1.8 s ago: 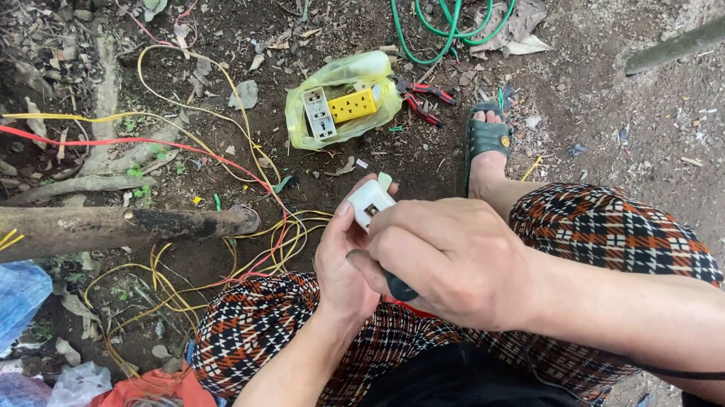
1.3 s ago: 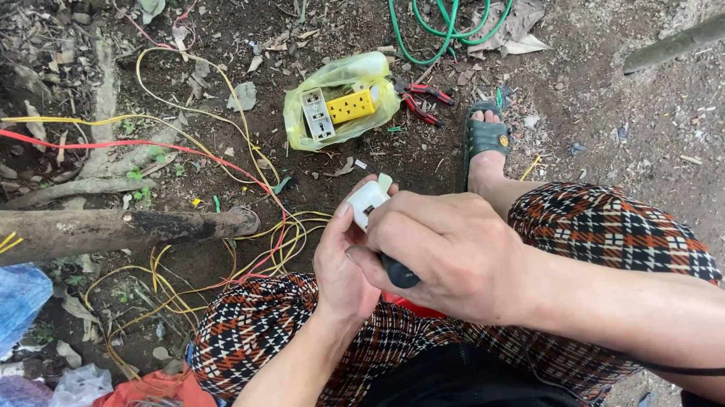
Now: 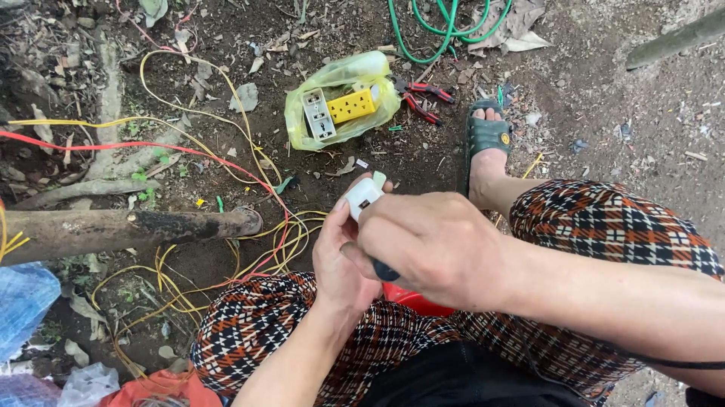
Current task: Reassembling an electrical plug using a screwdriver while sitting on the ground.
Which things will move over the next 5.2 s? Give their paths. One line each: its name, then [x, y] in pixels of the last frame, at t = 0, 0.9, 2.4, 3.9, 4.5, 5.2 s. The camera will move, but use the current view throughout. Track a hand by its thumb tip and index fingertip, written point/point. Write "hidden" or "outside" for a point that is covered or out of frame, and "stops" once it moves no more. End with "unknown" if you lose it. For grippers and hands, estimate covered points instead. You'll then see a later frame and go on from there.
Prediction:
white plug housing: [364, 199] [365, 205] [363, 189] [375, 221] [370, 230] [371, 229]
black-handled screwdriver: [384, 267] [417, 256] [417, 222] hidden [381, 217] [465, 232]
small pale green plug insert: [378, 179] [373, 177] [373, 156] hidden hidden [372, 200]
left hand: [345, 203]/[369, 177] [339, 204]/[362, 175] [341, 191]/[361, 151] [357, 215]/[370, 196] [349, 222]/[366, 201] [342, 231]/[359, 199]
right hand: [353, 247]/[381, 247] [373, 240]/[399, 238] [394, 215]/[385, 206] [391, 226]/[392, 225] [378, 229]/[373, 212] [425, 268]/[435, 226]

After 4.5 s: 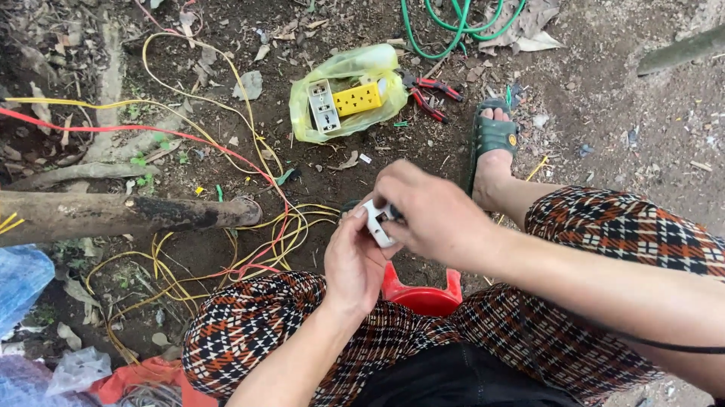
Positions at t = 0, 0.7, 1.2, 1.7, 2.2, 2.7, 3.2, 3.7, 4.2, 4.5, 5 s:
white plug housing: [381, 223] [384, 224] [394, 212] stops
black-handled screwdriver: [394, 211] [495, 242] [483, 271] [441, 259] [435, 258] [437, 262] [434, 269] [432, 265] [431, 260] [446, 258] [457, 261]
left hand: [359, 213]/[378, 191] [354, 224]/[372, 190] [366, 218]/[375, 178] [370, 221]/[379, 182] stops
right hand: [390, 223]/[386, 206] [448, 277]/[461, 232] [474, 302]/[479, 278] [437, 296]/[443, 284] [429, 299]/[438, 290] [434, 300]/[441, 289] [425, 310]/[436, 299] [427, 299]/[439, 292] [427, 296]/[434, 282] [442, 287]/[446, 273] [453, 283]/[455, 268]

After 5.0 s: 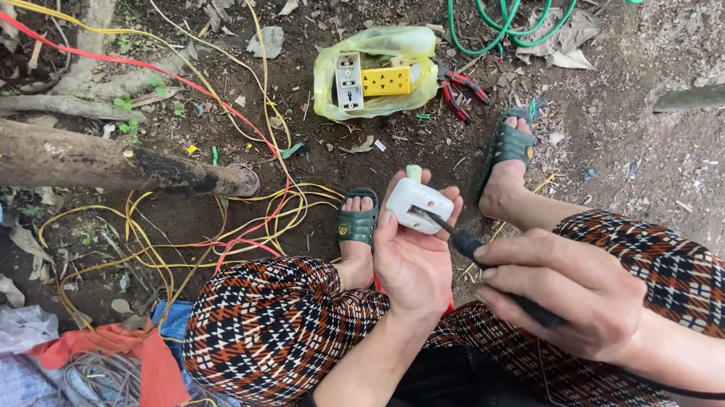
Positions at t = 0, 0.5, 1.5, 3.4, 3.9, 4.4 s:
white plug housing: [419, 207] [424, 207] [426, 98] [397, 105] stops
black-handled screwdriver: [493, 269] [511, 273] [492, 35] [432, 99] [425, 95] [424, 98]
small pale green plug insert: [413, 173] [421, 173] [423, 52] hidden hidden hidden
left hand: [390, 214]/[401, 173] [393, 212]/[408, 172] [399, 59]/[401, 61] unknown
right hand: [483, 291]/[492, 277] [501, 299]/[512, 275] [430, 83]/[425, 43] [398, 107]/[400, 102] [394, 108]/[396, 103] [393, 111]/[394, 106]

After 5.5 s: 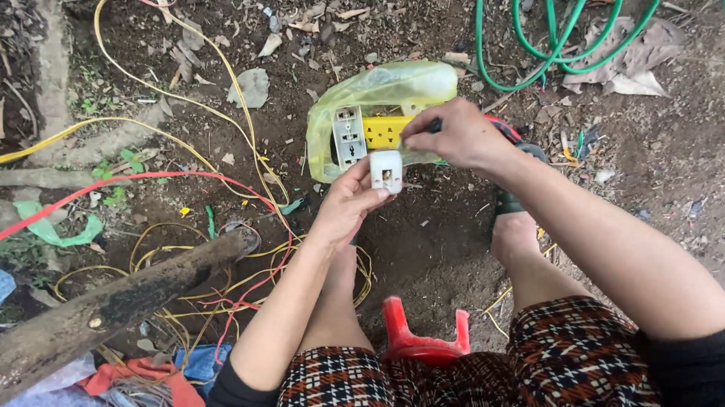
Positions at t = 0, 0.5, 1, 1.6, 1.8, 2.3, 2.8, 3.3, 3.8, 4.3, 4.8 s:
white plug housing: [386, 172] [382, 175] [398, 185] [400, 182] [419, 190] [396, 186] [401, 192] [399, 193] [399, 190] [393, 185] [386, 184]
black-handled screwdriver: [436, 125] [456, 115] [500, 193] [445, 225] [446, 222] [488, 200] [449, 218] [458, 193] [461, 182] [447, 198] [422, 203]
left hand: [385, 194]/[382, 153] [382, 195]/[380, 167] [396, 211]/[395, 176] [397, 199]/[397, 172] [404, 200]/[412, 173] [395, 213]/[391, 173] [401, 219]/[390, 166] [394, 216]/[395, 168] [398, 215]/[379, 156] [398, 213]/[370, 158] [398, 206]/[363, 156]
right hand: [410, 145]/[404, 136] [446, 132]/[441, 114] [480, 208]/[478, 184] [425, 210]/[413, 193] [424, 207]/[414, 188] [448, 200]/[442, 192] [432, 207]/[414, 183] [428, 208]/[423, 159] [427, 200]/[429, 155] [422, 197]/[421, 164] [401, 198]/[400, 181]

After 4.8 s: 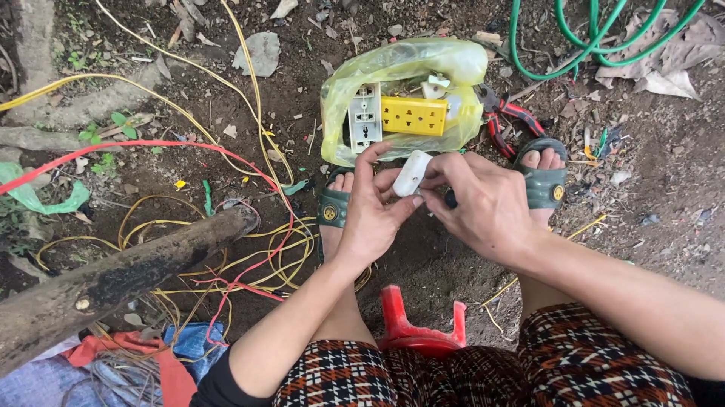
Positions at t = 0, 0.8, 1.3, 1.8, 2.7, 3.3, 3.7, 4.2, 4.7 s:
white plug housing: [412, 174] [399, 171] [399, 173] [411, 182] [411, 177] [398, 155] [396, 162] stops
black-handled screwdriver: [452, 198] hidden hidden hidden [469, 162] [491, 160] [487, 209] [460, 218] [454, 228]
left hand: [422, 198]/[389, 142] [409, 194]/[377, 151] [410, 193]/[380, 151] [416, 203]/[404, 162] [412, 199]/[407, 162] [415, 191]/[388, 137] stops
right hand: [428, 190]/[430, 173] [419, 185]/[412, 147] [422, 186]/[411, 139] [421, 189]/[416, 160] [437, 179]/[432, 150] [449, 171]/[453, 150] [494, 239]/[495, 210] [449, 264]/[453, 221] [443, 273]/[452, 232]

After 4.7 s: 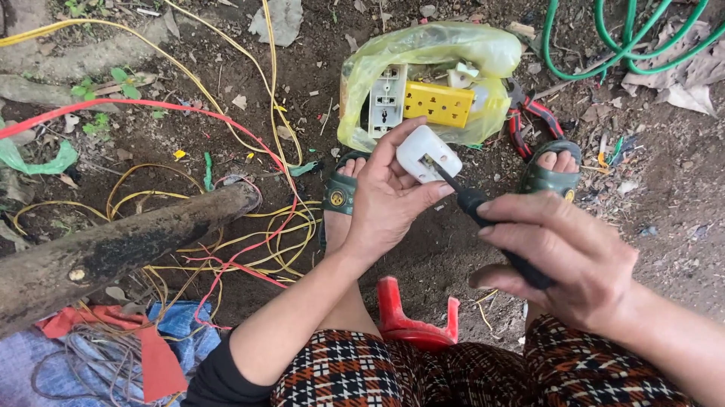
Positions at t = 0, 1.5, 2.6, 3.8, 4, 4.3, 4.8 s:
white plug housing: [428, 156] [434, 165] [443, 173] [430, 164] stops
black-handled screwdriver: [493, 230] hidden hidden [483, 228] [483, 229] [478, 220] [481, 226]
left hand: [443, 196]/[420, 124] [455, 199]/[426, 126] [459, 207]/[438, 137] [445, 201]/[422, 132] stops
right hand: [476, 275]/[489, 234] [587, 184]/[597, 170] outside [465, 274]/[478, 256] [469, 277]/[480, 259] [461, 269]/[474, 253] [465, 277]/[480, 260]

